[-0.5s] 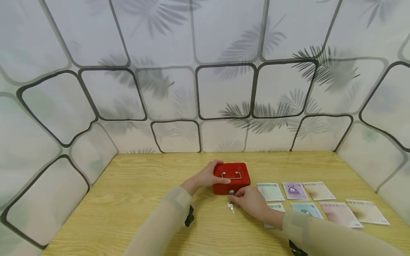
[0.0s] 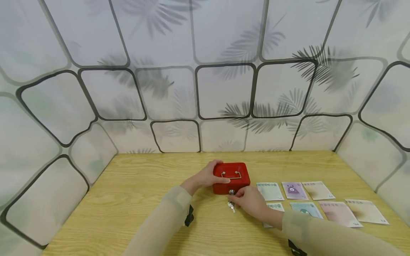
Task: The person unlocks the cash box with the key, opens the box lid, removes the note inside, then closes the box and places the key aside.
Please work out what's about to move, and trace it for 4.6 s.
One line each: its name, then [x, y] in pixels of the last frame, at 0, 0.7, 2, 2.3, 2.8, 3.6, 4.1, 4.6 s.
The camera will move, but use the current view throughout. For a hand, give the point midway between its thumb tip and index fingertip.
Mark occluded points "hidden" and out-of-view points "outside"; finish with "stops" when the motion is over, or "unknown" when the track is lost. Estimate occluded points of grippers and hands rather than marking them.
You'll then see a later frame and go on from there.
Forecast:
bunch of small silver keys: [231, 203] [231, 202] [229, 202] [229, 202] [229, 202] [235, 203] [231, 205] [232, 212]
right hand: [231, 200] [231, 199] [232, 199] [232, 199] [232, 200] [237, 201] [230, 202] [229, 209]

